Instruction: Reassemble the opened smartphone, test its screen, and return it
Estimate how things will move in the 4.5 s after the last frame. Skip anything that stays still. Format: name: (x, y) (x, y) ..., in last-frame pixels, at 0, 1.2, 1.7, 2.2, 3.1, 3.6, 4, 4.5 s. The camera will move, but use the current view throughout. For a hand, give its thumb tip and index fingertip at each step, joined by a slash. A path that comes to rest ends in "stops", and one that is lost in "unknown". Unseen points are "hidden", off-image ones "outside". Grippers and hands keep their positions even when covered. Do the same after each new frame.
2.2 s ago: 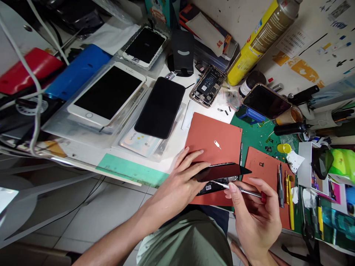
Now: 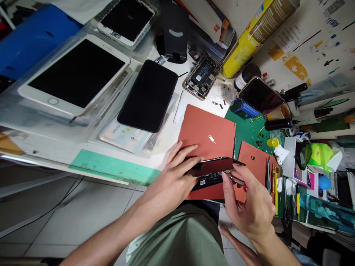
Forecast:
black smartphone with loose screen: (210, 174) (211, 173) (210, 173) (210, 173) (212, 174) (216, 172) stops
silver precision screwdriver with red cap: (234, 179) (233, 177) (231, 176) (231, 178) (275, 189) (276, 145) (263, 131) (260, 186)
left hand: (200, 174)/(200, 183) (204, 178)/(203, 179) (205, 178)/(202, 179) (205, 178)/(206, 175) (201, 173)/(209, 172) (200, 173)/(213, 170) (202, 175)/(216, 172) (207, 177)/(213, 174)
right hand: (226, 175)/(232, 164) (227, 175)/(229, 162) (224, 174)/(226, 163) (223, 173)/(225, 167) (271, 189)/(293, 177) (280, 144)/(289, 143) (265, 128)/(271, 127) (268, 184)/(276, 175)

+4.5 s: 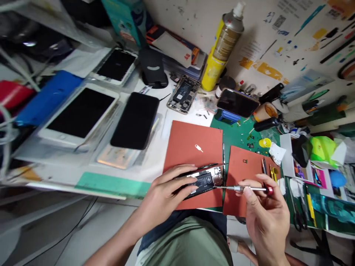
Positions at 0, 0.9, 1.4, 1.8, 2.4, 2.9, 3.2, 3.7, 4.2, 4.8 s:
black smartphone with loose screen: (201, 180) (196, 182) (196, 182) (197, 181) (197, 181) (197, 181) (197, 180) (196, 180) stops
silver precision screwdriver with red cap: (243, 189) (222, 191) (221, 192) (221, 192) (221, 193) (221, 195) (223, 194) (217, 179) (214, 178) (204, 178)
left hand: (192, 186)/(198, 182) (191, 188)/(193, 189) (190, 188)/(193, 189) (190, 188)/(193, 189) (190, 188)/(193, 189) (190, 188)/(194, 188) (192, 191)/(195, 185) (187, 186)/(192, 183) (186, 188)/(191, 184) (184, 184)/(191, 183)
right hand: (250, 186)/(258, 176) (224, 193)/(234, 184) (221, 196)/(233, 186) (221, 197)/(233, 186) (220, 197)/(232, 186) (218, 198)/(232, 188) (221, 198)/(236, 186) (215, 184)/(220, 171) (212, 183)/(216, 170) (206, 180)/(200, 171)

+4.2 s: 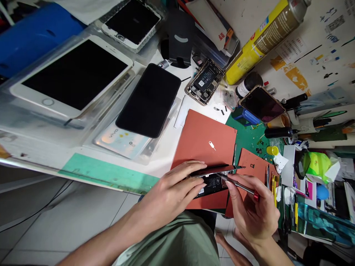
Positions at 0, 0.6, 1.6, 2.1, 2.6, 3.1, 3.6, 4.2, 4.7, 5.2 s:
silver precision screwdriver with red cap: (235, 183) (228, 182) (227, 180) (228, 181) (303, 198) (261, 143) (275, 191) (233, 190) (234, 192) (235, 194)
left hand: (199, 187)/(207, 184) (198, 183)/(205, 183) (198, 182)/(205, 180) (197, 182)/(205, 179) (196, 182)/(206, 181) (196, 182)/(210, 180) (201, 183)/(213, 182) (205, 189)/(208, 192) (205, 191)/(208, 190) (204, 188)/(207, 190)
right hand: (227, 185)/(243, 176) (226, 184)/(228, 174) (225, 180)/(223, 180) (223, 179)/(222, 179) (298, 182)/(328, 182) (264, 141)/(268, 141) (282, 184)/(285, 182) (240, 183)/(242, 183) (241, 188)/(246, 186) (238, 193)/(247, 189)

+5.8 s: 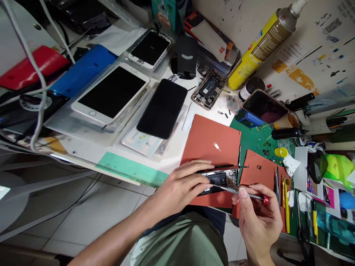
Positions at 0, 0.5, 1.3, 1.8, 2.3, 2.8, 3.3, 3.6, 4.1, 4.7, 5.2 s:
silver precision screwdriver with red cap: (240, 193) (245, 194) (235, 189) (230, 188) (224, 184) (223, 182) (224, 184) (224, 184) (223, 183) (237, 183) (235, 182)
left hand: (208, 184)/(211, 186) (211, 189)/(208, 186) (207, 186)/(202, 191) (206, 186)/(202, 192) (206, 185)/(200, 191) stops
right hand: (242, 191)/(250, 188) (242, 195)/(257, 191) (229, 189)/(238, 184) (224, 186)/(226, 183) (222, 182)/(218, 177) (221, 179)/(218, 178) (220, 179)/(218, 182) (219, 178)/(218, 181) (218, 177)/(217, 181) (235, 177)/(237, 178) (232, 175)/(235, 179)

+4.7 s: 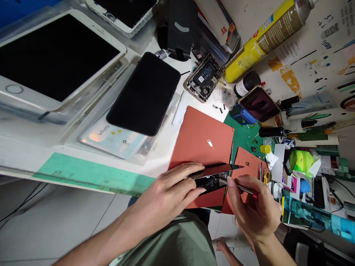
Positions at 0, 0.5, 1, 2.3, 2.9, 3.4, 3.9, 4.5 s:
right hand: (232, 179)/(236, 181) (230, 178)/(234, 182) (229, 180)/(232, 183) (227, 180)/(232, 186) (226, 185)/(227, 185) (225, 180)/(227, 183) (226, 179)/(227, 184) (226, 177)/(227, 185)

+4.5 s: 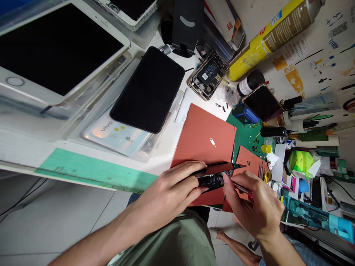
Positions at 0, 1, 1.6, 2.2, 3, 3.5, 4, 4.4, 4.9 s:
black smartphone with loose screen: (211, 177) (211, 176) (211, 176) (211, 177) (210, 177) (217, 182) (214, 181) (215, 182) (217, 182)
silver precision screwdriver with red cap: (234, 185) (238, 181) (234, 181) (236, 180) (239, 183) (260, 182) (253, 185) stops
left hand: (201, 186)/(197, 192) (203, 186)/(199, 190) (201, 187)/(197, 190) (201, 187)/(198, 190) (202, 185)/(198, 189) (201, 188)/(213, 181) (190, 196)/(203, 194) (187, 208)/(211, 202) (200, 196)/(216, 170)
right hand: (229, 176)/(230, 184) (233, 174)/(236, 176) (230, 178)/(233, 178) (230, 173)/(233, 177) (236, 180)/(239, 182) (259, 189)/(260, 189) (235, 196)/(215, 203) (224, 194)/(210, 207) (236, 194)/(212, 198)

